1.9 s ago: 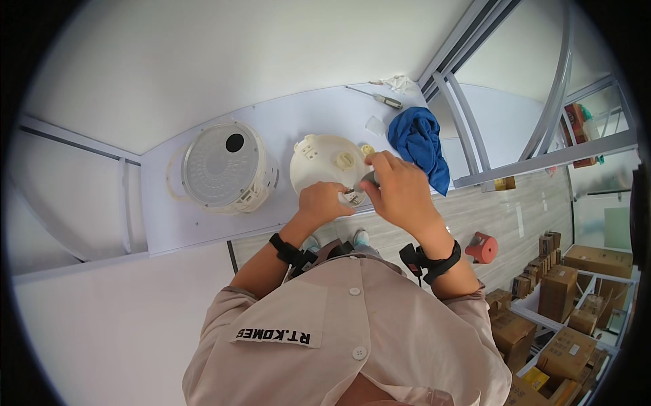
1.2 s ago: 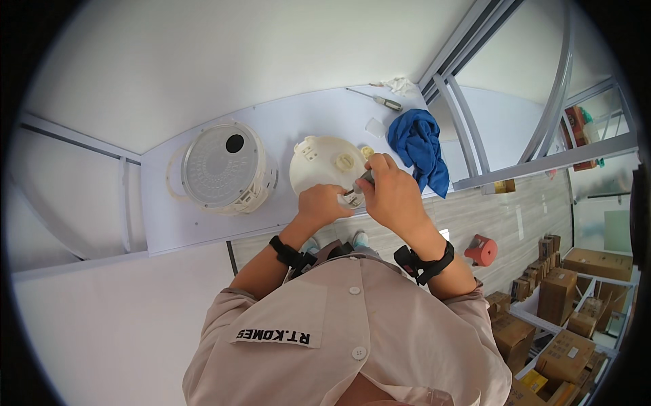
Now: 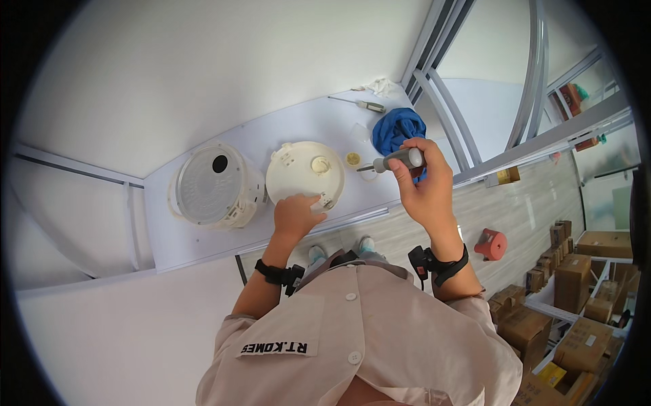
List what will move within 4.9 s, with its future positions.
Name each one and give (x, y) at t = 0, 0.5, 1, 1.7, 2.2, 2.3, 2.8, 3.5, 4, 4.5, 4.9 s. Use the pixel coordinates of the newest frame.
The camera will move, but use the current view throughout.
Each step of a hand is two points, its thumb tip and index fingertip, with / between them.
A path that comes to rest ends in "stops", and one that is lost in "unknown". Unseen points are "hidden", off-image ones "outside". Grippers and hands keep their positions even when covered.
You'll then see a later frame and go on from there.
large gray-handled screwdriver: (393, 162) (412, 163) (442, 170) (446, 164) (435, 151) (425, 153) (389, 167) (369, 181) (372, 179) (341, 182) (337, 185)
left hand: (324, 218)/(318, 200) (353, 200)/(348, 190) (368, 174)/(367, 172) (365, 171)/(364, 171) (364, 168)/(362, 162) (355, 167)/(356, 160) (321, 181)/(324, 171) (310, 191)/(314, 184) (322, 198)/(325, 192) (328, 203)/(327, 195) (326, 201)/(322, 198)
right hand: (388, 163)/(403, 146) (408, 165)/(420, 149) (438, 173)/(448, 157) (441, 169)/(449, 152) (442, 155)/(454, 138) (439, 157)/(452, 138) (418, 168)/(433, 146) (398, 178)/(412, 155) (394, 179)/(398, 153) (345, 185)/(343, 166) (340, 189)/(337, 170)

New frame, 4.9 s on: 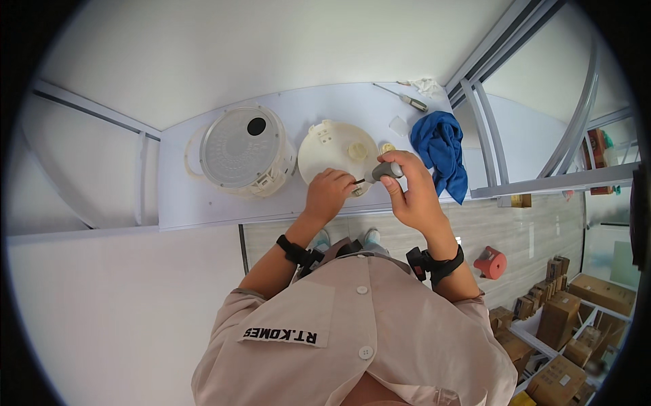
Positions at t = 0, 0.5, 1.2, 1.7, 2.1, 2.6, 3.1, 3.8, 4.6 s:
left hand: (354, 187)/(351, 183) (360, 207)/(355, 186) (355, 205)/(353, 186) (355, 202)/(352, 186) (354, 204)/(351, 187) (359, 203)/(357, 178) stops
right hand: (381, 178)/(384, 159) (382, 178)/(387, 158) (373, 180)/(379, 159) (364, 184)/(373, 160) (370, 184)/(379, 166) (373, 186)/(378, 167) (380, 182)/(390, 167) (383, 183)/(392, 164) (384, 188)/(389, 166)

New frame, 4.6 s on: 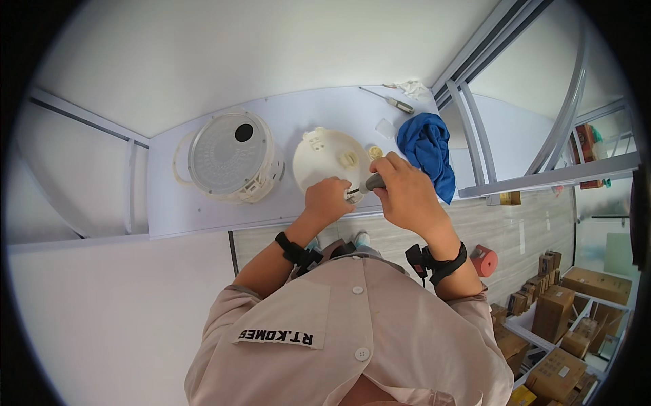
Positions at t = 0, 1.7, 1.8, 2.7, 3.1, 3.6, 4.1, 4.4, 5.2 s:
large gray-handled screwdriver: (371, 184) (378, 185) (378, 187) (385, 177) (409, 159) (405, 162) (405, 156) stops
translucent sealing ring: (390, 168) (390, 168) (390, 168) (390, 168) (390, 168) (390, 168) (390, 168) (384, 167) (369, 167)
left hand: (351, 208)/(348, 190) (348, 211)/(346, 192) (348, 211)/(346, 192) (348, 212)/(347, 192) (343, 210)/(344, 199) (328, 206)/(338, 199) (358, 200)/(359, 187) (352, 203)/(357, 195) (358, 183)/(353, 172)
right hand: (372, 191)/(377, 168) (374, 190)/(389, 172) (375, 190)/(387, 172) (385, 173)/(395, 161) (419, 171)/(428, 170) (402, 182)/(412, 177) (396, 181)/(399, 170) (383, 182)/(383, 179) (379, 169)/(373, 158)

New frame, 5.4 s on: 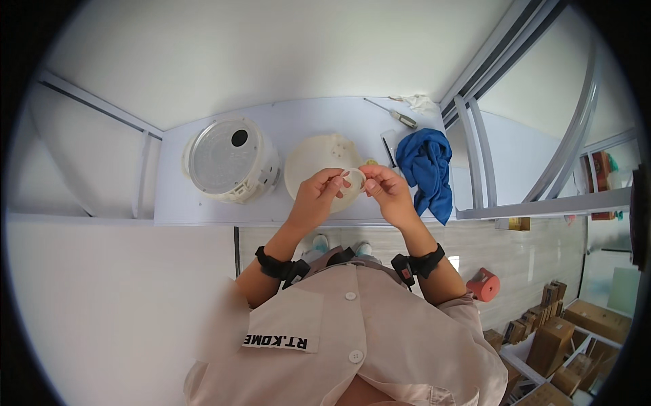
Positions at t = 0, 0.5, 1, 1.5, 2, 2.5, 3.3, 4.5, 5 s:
round cream plastic lid: (321, 170) (321, 170) (321, 170) (321, 170) (321, 170) (321, 170) (321, 170) (324, 178) (326, 183)
translucent sealing ring: (353, 180) (348, 180) (346, 185) (348, 186) (346, 185) (345, 184) (341, 185) (346, 182) (348, 184)
left hand: (339, 179)/(346, 173) (335, 186)/(339, 181) (336, 189)/(337, 186) (340, 185)/(338, 182) (338, 180)/(335, 181) (337, 182)/(335, 182) (335, 182)/(334, 180) (339, 186)/(338, 181) (345, 177)/(344, 175)
right hand: (364, 183)/(359, 171) (357, 185)/(356, 177) (355, 188)/(359, 184) (356, 183)/(359, 181) (355, 182)/(358, 182) (352, 182)/(355, 179) (346, 183)/(352, 182) (353, 176)/(356, 174) (353, 178)/(353, 173)

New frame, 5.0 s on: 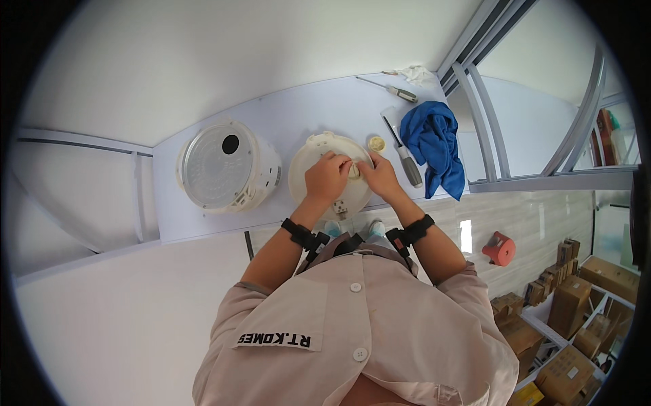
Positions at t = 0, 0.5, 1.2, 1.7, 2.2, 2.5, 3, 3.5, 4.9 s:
small cream valve cap: (376, 143) (376, 143) (376, 143) (376, 143) (376, 143) (377, 144) (377, 151) (363, 162) (357, 167)
left hand: (349, 163)/(347, 161) (345, 160)/(342, 159) (345, 173)/(342, 160) (340, 165)/(340, 160) (345, 164)/(342, 163) (346, 168)/(345, 165) (359, 195)/(349, 165) (360, 192)/(352, 164) (358, 181)/(347, 168)
right hand: (358, 162)/(357, 157) (359, 163)/(359, 162) (350, 174)/(359, 157) (350, 174)/(359, 156) (353, 173)/(366, 159) (378, 154)/(381, 133) (373, 160)/(374, 141) (362, 175)/(364, 151) (362, 178)/(351, 157)

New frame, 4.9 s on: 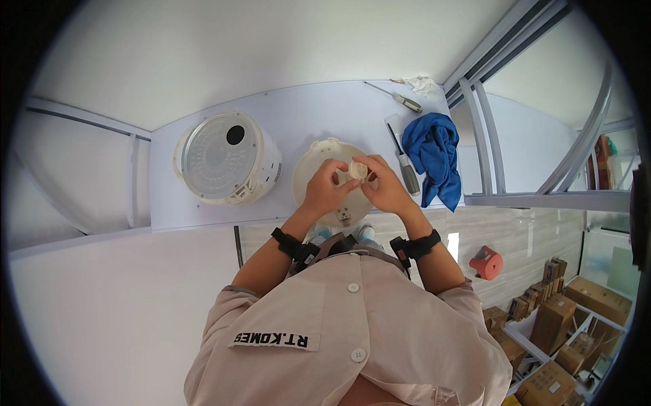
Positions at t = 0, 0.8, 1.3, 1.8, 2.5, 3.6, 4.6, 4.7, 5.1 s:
right hand: (361, 182)/(353, 160) (367, 181)/(363, 157) (365, 190)/(352, 171) (367, 178)/(364, 160) (370, 175)/(365, 162) (369, 174)/(366, 162) (363, 189)/(358, 172) stops

